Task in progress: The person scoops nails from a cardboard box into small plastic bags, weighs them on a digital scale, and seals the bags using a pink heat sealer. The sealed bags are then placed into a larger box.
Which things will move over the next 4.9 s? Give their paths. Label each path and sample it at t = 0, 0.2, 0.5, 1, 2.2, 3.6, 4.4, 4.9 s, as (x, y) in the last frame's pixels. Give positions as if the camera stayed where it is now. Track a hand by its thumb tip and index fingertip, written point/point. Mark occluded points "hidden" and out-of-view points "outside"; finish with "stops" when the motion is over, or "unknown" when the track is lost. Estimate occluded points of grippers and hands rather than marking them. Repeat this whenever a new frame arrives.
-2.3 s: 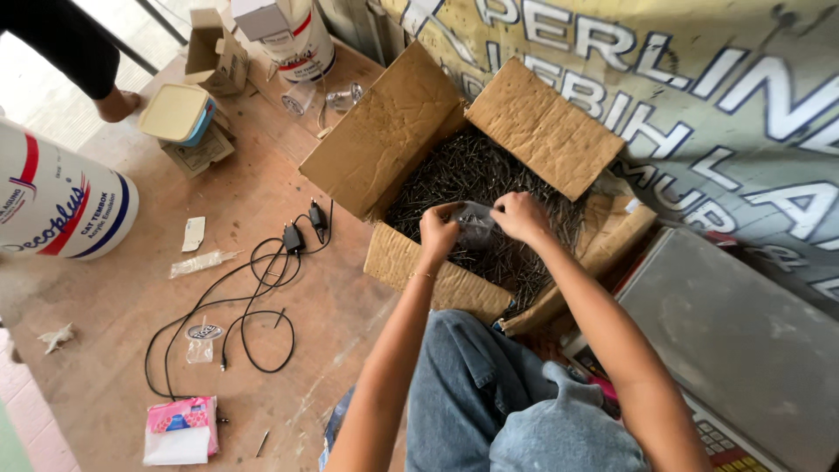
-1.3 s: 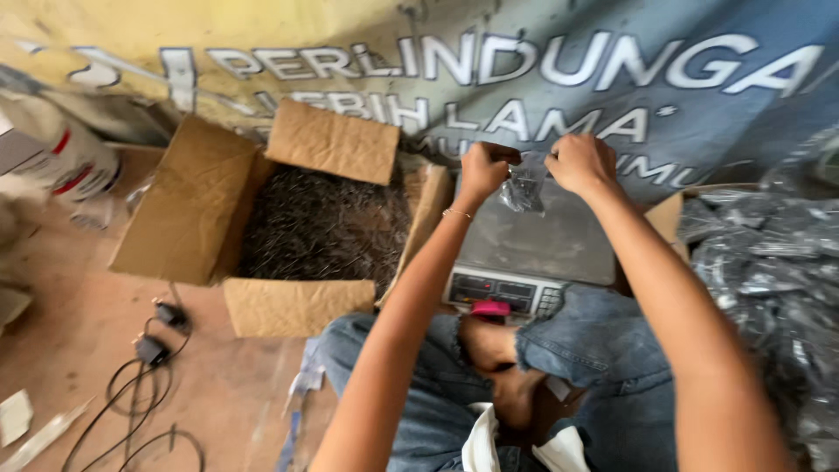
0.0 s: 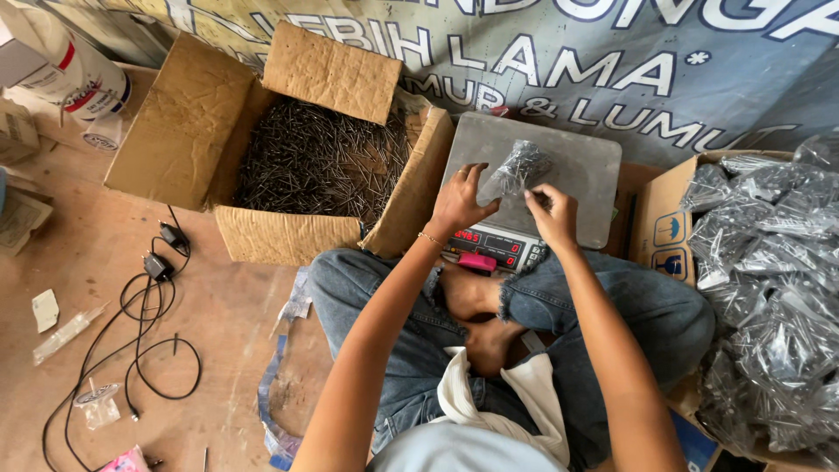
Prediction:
small clear plastic bag of nails: (520, 168) (520, 168) (520, 168) (520, 168) (520, 168) (539, 169) stops
small bunch of loose nails: hidden hidden hidden hidden (371, 167) (556, 147) (554, 138) (555, 132)
left hand: (511, 206)/(496, 160) (478, 196)/(453, 151) (304, 181)/(278, 164) (311, 186)/(287, 167) (322, 184)/(313, 178) (537, 170)/(549, 151) (536, 156)/(546, 138) (535, 154)/(544, 137)
right hand: (523, 191)/(523, 194) (518, 186)/(522, 186) (415, 184)/(417, 186) (300, 175)/(315, 176) (371, 179)/(371, 168) (549, 163)/(551, 149) (545, 152)/(543, 136) (544, 144)/(542, 126)

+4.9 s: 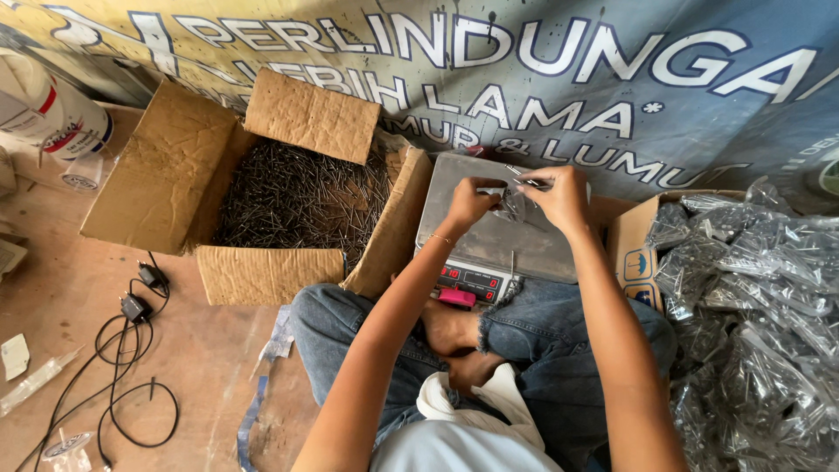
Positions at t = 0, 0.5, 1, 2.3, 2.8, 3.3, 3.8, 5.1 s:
small clear plastic bag of nails: (511, 202) (485, 211) stops
small bunch of loose nails: (526, 180) (522, 192) (514, 201) (534, 228) (515, 238) (521, 239) (371, 210) hidden
left hand: (508, 199)/(516, 182) (462, 209)/(463, 201) (478, 209)/(476, 200) (510, 259)/(501, 246) (514, 256)/(500, 237) (506, 255)/(506, 250) (328, 210)/(344, 217) (473, 211)/(475, 203)
right hand: (516, 190)/(513, 173) (515, 200)/(513, 185) (502, 206)/(498, 192) (522, 233)/(524, 226) (502, 231)/(513, 225) (512, 234)/(524, 228) (355, 209)/(367, 198) (457, 258)/(453, 253)

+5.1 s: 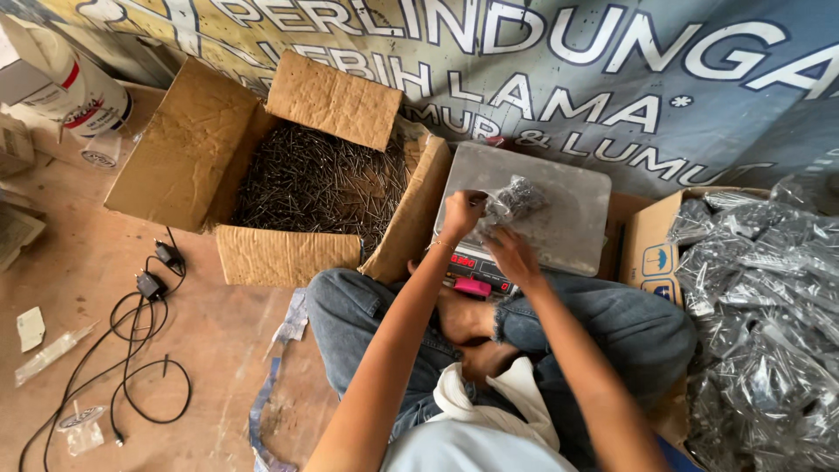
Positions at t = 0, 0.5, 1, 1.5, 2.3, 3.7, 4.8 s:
small clear plastic bag of nails: (509, 205) (517, 200) (528, 202) (534, 194) (529, 200) (532, 194) (534, 195)
left hand: (497, 201)/(499, 193) (500, 220)/(506, 199) (527, 208)/(530, 187) (524, 196)/(546, 186) (528, 184)/(529, 179) (536, 174)/(532, 164) (544, 172)/(538, 168)
right hand: (479, 247)/(476, 242) (512, 224)/(512, 222) (529, 213)/(537, 210) (552, 192)/(559, 199) (555, 201)/(553, 205) (559, 179)/(557, 177) (552, 173)/(556, 169)

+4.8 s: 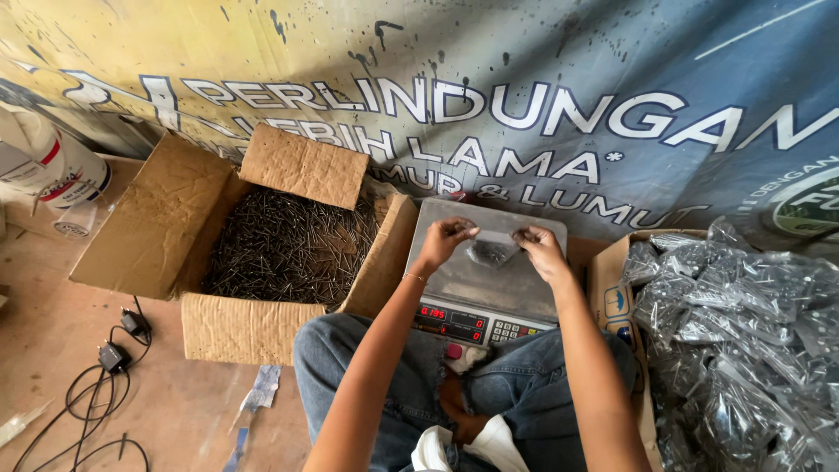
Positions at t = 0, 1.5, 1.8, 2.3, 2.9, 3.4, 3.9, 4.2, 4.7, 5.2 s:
small clear plastic bag of nails: (492, 249) (490, 248) (488, 245) (491, 250) (490, 247) (487, 249) (478, 250) stops
pink stapler-like sealer: (454, 351) (454, 351) (454, 351) (454, 351) (487, 305) (519, 261) (505, 223) (497, 224) (490, 230) (487, 229)
left hand: (494, 230)/(489, 226) (485, 236)/(485, 229) (492, 224)/(495, 214) (484, 243)/(485, 236) (489, 237)/(484, 235) (488, 242)/(485, 241) (484, 247)/(481, 246) stops
right hand: (504, 229)/(507, 225) (501, 242)/(504, 234) (500, 240)/(504, 237) (506, 237)/(509, 235) (440, 347)/(435, 338) (511, 262)/(524, 249) (504, 234)/(524, 211) (497, 231)/(512, 211) (491, 229)/(506, 215) (489, 221)/(497, 215)

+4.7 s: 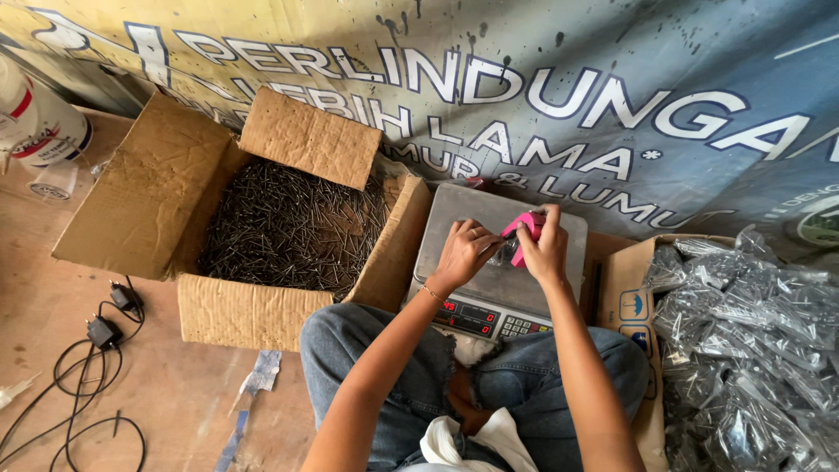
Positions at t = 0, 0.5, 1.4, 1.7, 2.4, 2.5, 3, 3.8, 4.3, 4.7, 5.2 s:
small clear plastic bag of nails: (502, 250) (501, 248) (504, 251) (511, 251) (523, 253) (525, 253) (524, 250) (521, 250) (510, 250) stops
pink stapler-like sealer: (524, 232) (521, 231) (547, 228) (554, 243) (554, 249) (555, 250) (550, 234) (539, 238) (538, 239) (541, 240) (503, 303)
left hand: (510, 249)/(508, 246) (507, 248)/(504, 245) (503, 248)/(500, 244) (508, 246)/(504, 242) (528, 257)/(526, 246) (527, 260)/(525, 248) (528, 253)/(524, 249) (530, 250)/(523, 245) (522, 280)/(519, 234) (531, 266)/(526, 245) (516, 248)/(511, 242)
right hand: (521, 227)/(538, 213) (519, 219)/(529, 213) (550, 211)/(555, 208) (536, 253)/(533, 240) (538, 254)/(535, 248) (538, 255)/(535, 247) (533, 230)/(536, 222) (536, 225)/(537, 221) (532, 226)/(548, 225) (536, 223)/(551, 226) (483, 295)/(495, 285)

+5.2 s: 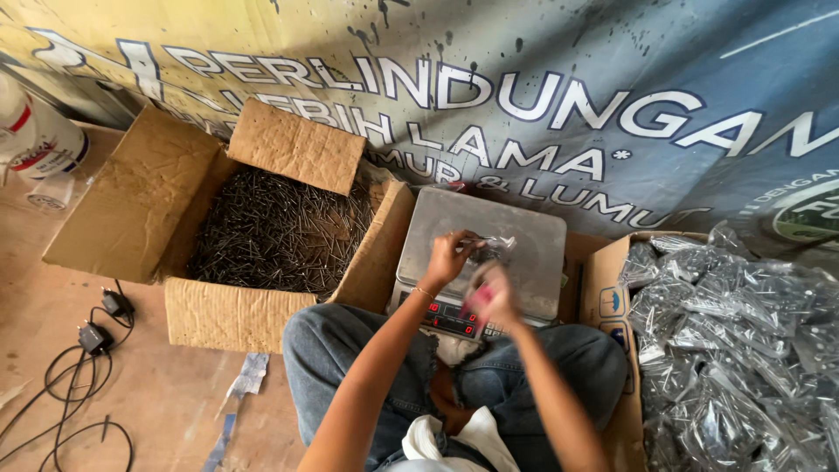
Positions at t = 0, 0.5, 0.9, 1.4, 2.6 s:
small clear plastic bag of nails: (489, 250) (479, 263) (470, 244) (479, 248) (687, 431)
pink stapler-like sealer: (478, 300) (442, 352) (442, 352) hidden hidden
left hand: (491, 247)/(486, 241) (487, 238)/(483, 235) (466, 273)/(457, 268) (463, 267)/(461, 266) (681, 445)/(680, 413)
right hand: (460, 294)/(471, 283) (473, 282)/(501, 272) (478, 277)/(494, 264) (498, 253)/(510, 250) (665, 430)/(705, 438)

